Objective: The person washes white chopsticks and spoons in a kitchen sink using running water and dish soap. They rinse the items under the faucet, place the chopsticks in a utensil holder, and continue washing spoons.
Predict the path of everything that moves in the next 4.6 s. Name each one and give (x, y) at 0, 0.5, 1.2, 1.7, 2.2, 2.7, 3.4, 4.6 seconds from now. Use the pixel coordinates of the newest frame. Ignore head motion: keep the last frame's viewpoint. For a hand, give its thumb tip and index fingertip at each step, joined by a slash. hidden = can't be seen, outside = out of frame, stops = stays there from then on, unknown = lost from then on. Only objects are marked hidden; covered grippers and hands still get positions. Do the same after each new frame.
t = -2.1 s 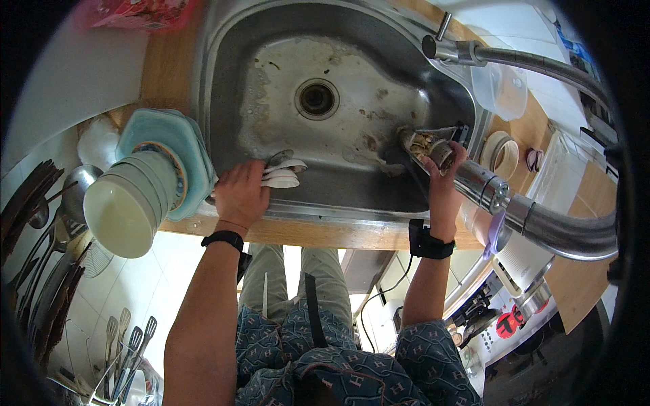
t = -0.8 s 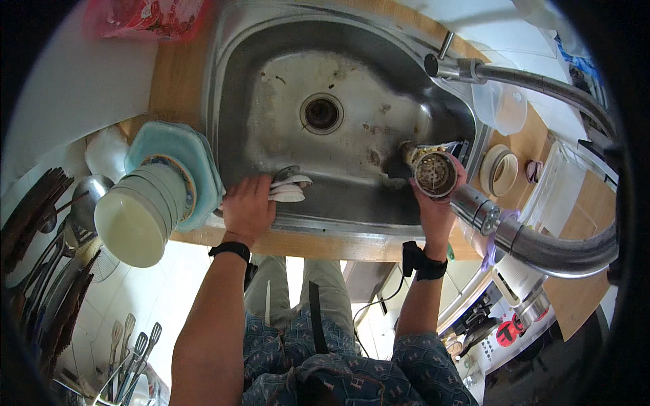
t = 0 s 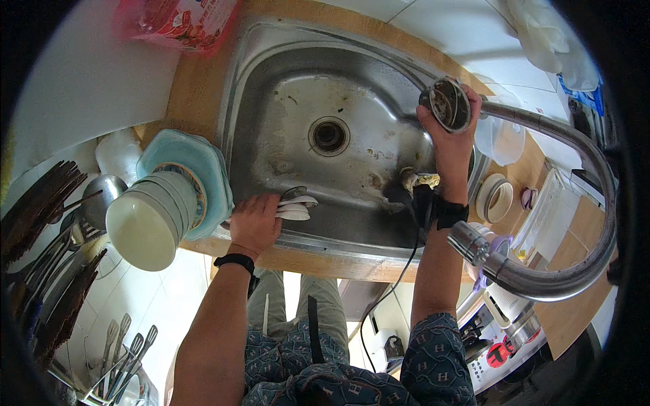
metal sink strainer basket: (447, 105) (431, 140) (385, 179) (380, 177) (430, 215) (415, 203) (387, 181) (333, 198)
right hand: (414, 110)/(455, 85) (403, 149)/(448, 118) (359, 186)/(396, 161) (358, 187)/(397, 162) (413, 209)/(440, 195) (425, 210)/(450, 190) (363, 192)/(402, 162) (322, 209)/(349, 181)

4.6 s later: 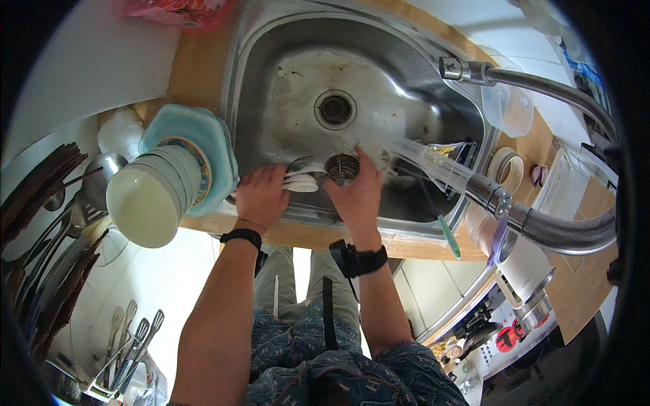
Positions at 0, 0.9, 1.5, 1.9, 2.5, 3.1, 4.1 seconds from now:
metal sink strainer basket: (342, 167) (335, 109) stops
right hand: (331, 181)/(358, 152) (343, 191)/(360, 174) (426, 157)/(393, 135) (433, 149)/(398, 129) (471, 127)/(433, 108) (451, 142)/(423, 121) (450, 128)/(434, 94)

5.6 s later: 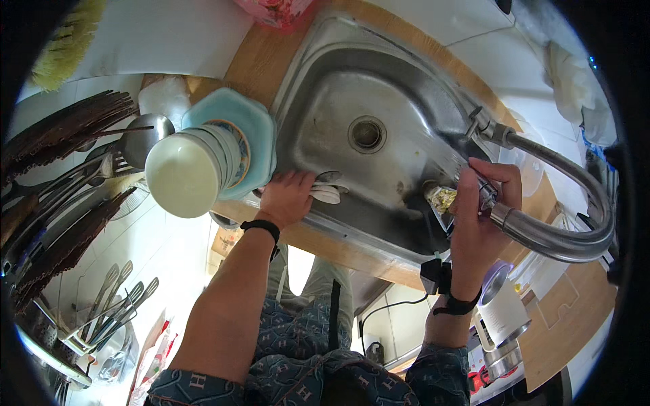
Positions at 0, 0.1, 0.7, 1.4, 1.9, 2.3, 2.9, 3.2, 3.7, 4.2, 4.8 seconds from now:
bunch of white spoons: (325, 190) (325, 190) (323, 190) (322, 190) (322, 190) (322, 189) (325, 192) (324, 193) (321, 192) (318, 192) (310, 189)
flexible steel faucet spout: (538, 235) (537, 236) (527, 279) (532, 304) (540, 299) (534, 302) (534, 284) (532, 280) (528, 271) (517, 235) (519, 251)
left hand: (306, 196)/(309, 177) (306, 196)/(309, 177) (306, 194)/(308, 180) (303, 193)/(307, 176) (302, 195)/(305, 178) (302, 195)/(304, 179) (305, 196)/(307, 179) (304, 196)/(308, 179) (302, 196)/(305, 180) (299, 196)/(303, 177) (293, 194)/(295, 180)
right hand: (467, 171)/(474, 164) (466, 170)/(471, 167) (467, 230)/(477, 232) (474, 268)/(487, 261) (483, 252)/(500, 253) (477, 254)/(496, 247) (459, 232)/(484, 225) (454, 224)/(483, 215) (447, 215)/(479, 200) (432, 188)/(456, 161) (426, 212)/(446, 183)

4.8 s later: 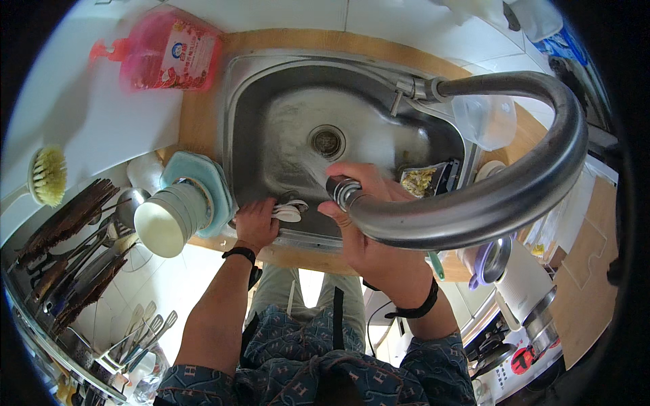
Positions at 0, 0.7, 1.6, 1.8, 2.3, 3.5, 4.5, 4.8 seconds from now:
bunch of white spoons: (287, 210) (291, 209) (300, 208) (298, 206) (317, 175) (318, 153) (326, 170) (319, 168)
black-rimmed cartoon spoon: hidden hidden hidden hidden hidden (338, 140) (350, 156) (346, 157)
flexible steel faucet spout: (437, 223) (453, 258) stops
steel faucet lever: (396, 104) (400, 110) (402, 70) (397, 75) stops
left hand: (272, 218)/(271, 205) (277, 218)/(274, 204) (285, 217)/(281, 204) (283, 215)/(280, 202) (323, 190)/(324, 185) (328, 165)/(333, 174) (327, 182)/(329, 198) (323, 183)/(325, 195)
right hand: (317, 210)/(332, 174) (394, 122)/(398, 103) (403, 77)/(403, 66) (397, 120)/(411, 97) (348, 181)/(344, 164) (371, 146)/(382, 137) (353, 147)/(343, 154) (352, 146)/(344, 149)

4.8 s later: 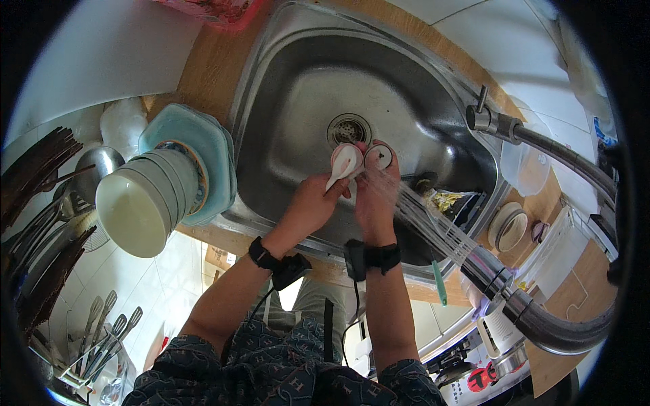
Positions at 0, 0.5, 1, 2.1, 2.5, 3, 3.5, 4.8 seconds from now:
bunch of white spoons: (344, 163) (349, 168) (356, 153) (347, 162) (338, 156) (348, 169) (343, 176) (356, 175)
black-rimmed cartoon spoon: (379, 158) (397, 156) (418, 164) (423, 167) stops
left hand: (347, 182)/(343, 195) (359, 191)/(357, 200) (357, 173)/(359, 179) (352, 181)/(355, 198) (349, 179)/(353, 195) (354, 185)/(351, 203) (350, 194)/(350, 211) (351, 152)/(363, 156)
right hand: (388, 148)/(375, 148) (397, 158)/(379, 155) (392, 165)/(389, 162) (361, 166)/(350, 171) (363, 171)/(352, 170) (363, 171)/(354, 172) (371, 157)/(370, 141) (372, 206)/(370, 199)

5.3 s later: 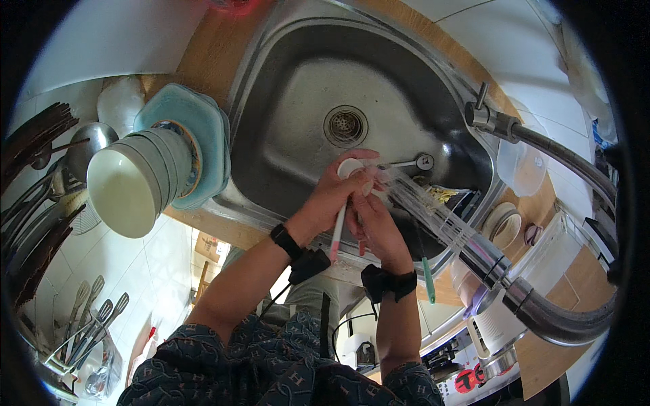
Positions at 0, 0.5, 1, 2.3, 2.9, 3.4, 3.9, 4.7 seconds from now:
bunch of white spoons: (346, 193) (320, 176) (328, 171) (359, 157) (360, 152) outside outside outside
black-rimmed cartoon spoon: (419, 162) (420, 162) (384, 134) hidden (371, 138) hidden hidden outside
left hand: (366, 171)/(372, 164) (340, 155)/(337, 146) (338, 142)/(341, 136) (376, 168)/(383, 136) (345, 136)/(343, 67) unknown
right hand: (354, 195)/(340, 202) (382, 160)/(387, 161) (375, 174)/(374, 173) (379, 166)/(363, 146) (375, 119)/(353, 110) unknown

